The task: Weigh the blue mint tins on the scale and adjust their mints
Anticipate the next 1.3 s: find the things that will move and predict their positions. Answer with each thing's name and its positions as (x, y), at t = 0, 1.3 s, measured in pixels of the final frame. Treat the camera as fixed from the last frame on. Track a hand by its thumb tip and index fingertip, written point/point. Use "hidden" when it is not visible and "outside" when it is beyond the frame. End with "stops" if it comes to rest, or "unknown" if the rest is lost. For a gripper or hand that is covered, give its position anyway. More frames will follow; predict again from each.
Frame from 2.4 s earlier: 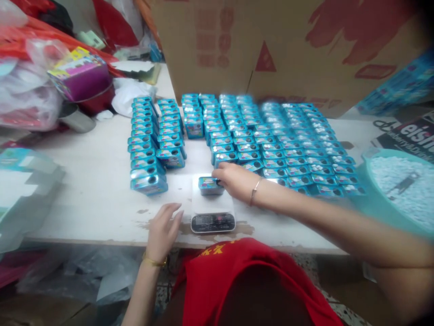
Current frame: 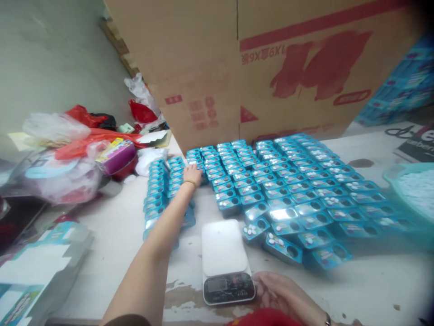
blue mint tin: (197, 172) (223, 242)
left hand: (203, 177)/(202, 174) (189, 276)/(187, 268)
right hand: (261, 277)/(255, 279) (267, 304)/(263, 297)

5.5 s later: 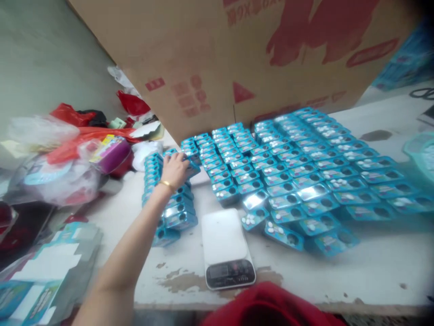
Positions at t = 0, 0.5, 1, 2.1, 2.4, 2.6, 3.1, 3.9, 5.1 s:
blue mint tin: (191, 166) (227, 228) (219, 232) (219, 232) (219, 232) (219, 232) (219, 232) (202, 237) (180, 234)
left hand: (192, 171)/(190, 171) (224, 234)/(223, 236) (186, 269)/(183, 262) (192, 276)/(188, 269) (193, 275)/(189, 268) (193, 276)/(190, 269) (193, 275)/(189, 264) (205, 243)/(203, 228) (191, 162)/(188, 163)

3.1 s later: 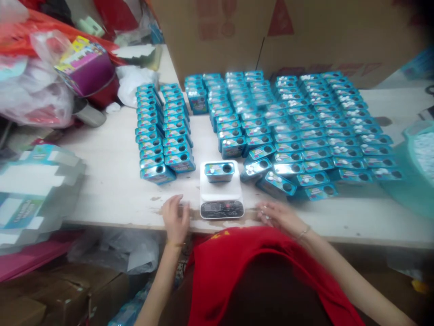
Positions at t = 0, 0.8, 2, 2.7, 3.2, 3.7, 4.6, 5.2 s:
blue mint tin: (220, 171) (204, 173) (180, 169) stops
blue mint tin: (198, 101) (198, 101) (197, 92) (222, 173) (219, 175) stops
left hand: (188, 204)/(184, 196) (209, 176)/(209, 163) (198, 98)/(194, 98) (228, 178)/(228, 168) (188, 199)/(185, 191) (204, 191)/(202, 175) (225, 186)/(221, 170) (190, 194)/(189, 182)
right hand: (260, 209)/(257, 207) (262, 207)/(256, 211) (262, 201)/(258, 211) (269, 221)/(262, 220) (261, 218)/(256, 218) (236, 177)/(237, 183) (228, 161)/(217, 160) (242, 166)/(241, 165)

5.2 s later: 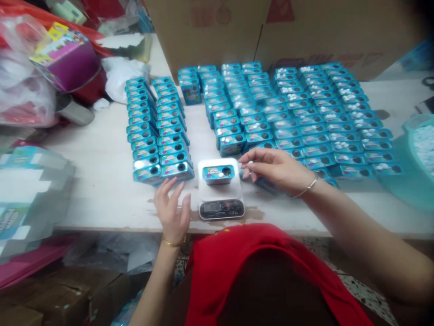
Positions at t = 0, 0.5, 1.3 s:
left hand: (188, 196)/(186, 184) (202, 195)/(200, 181) (176, 191)/(172, 178)
right hand: (243, 166)/(241, 165) (223, 165)/(220, 166) (244, 158)/(247, 165)

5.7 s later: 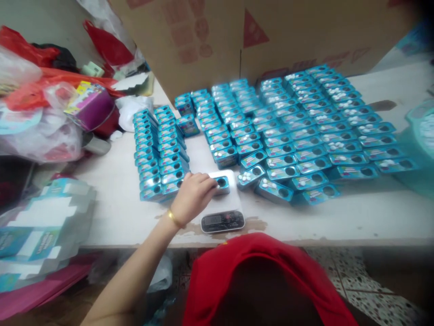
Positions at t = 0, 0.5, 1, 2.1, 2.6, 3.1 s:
blue mint tin: (217, 185) (218, 182) (214, 186) (211, 190) stops
left hand: (218, 188)/(216, 189) (218, 192)/(217, 184) (214, 195)/(211, 175) (208, 202)/(201, 177) (201, 202)/(192, 177) (193, 206)/(188, 188)

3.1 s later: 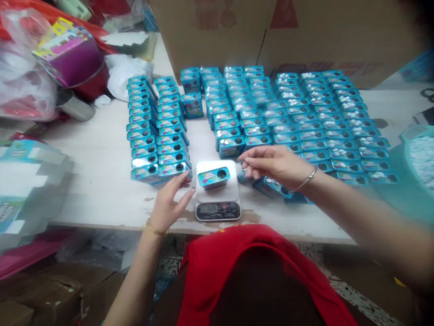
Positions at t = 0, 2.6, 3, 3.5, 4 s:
left hand: (194, 192)/(191, 172) (204, 179)/(203, 174) (186, 192)/(188, 190) (199, 188)/(195, 175) (217, 188)/(212, 167)
right hand: (244, 161)/(242, 161) (312, 152)/(308, 145) (222, 166)/(217, 165) (257, 207)/(250, 204) (257, 210)/(255, 219)

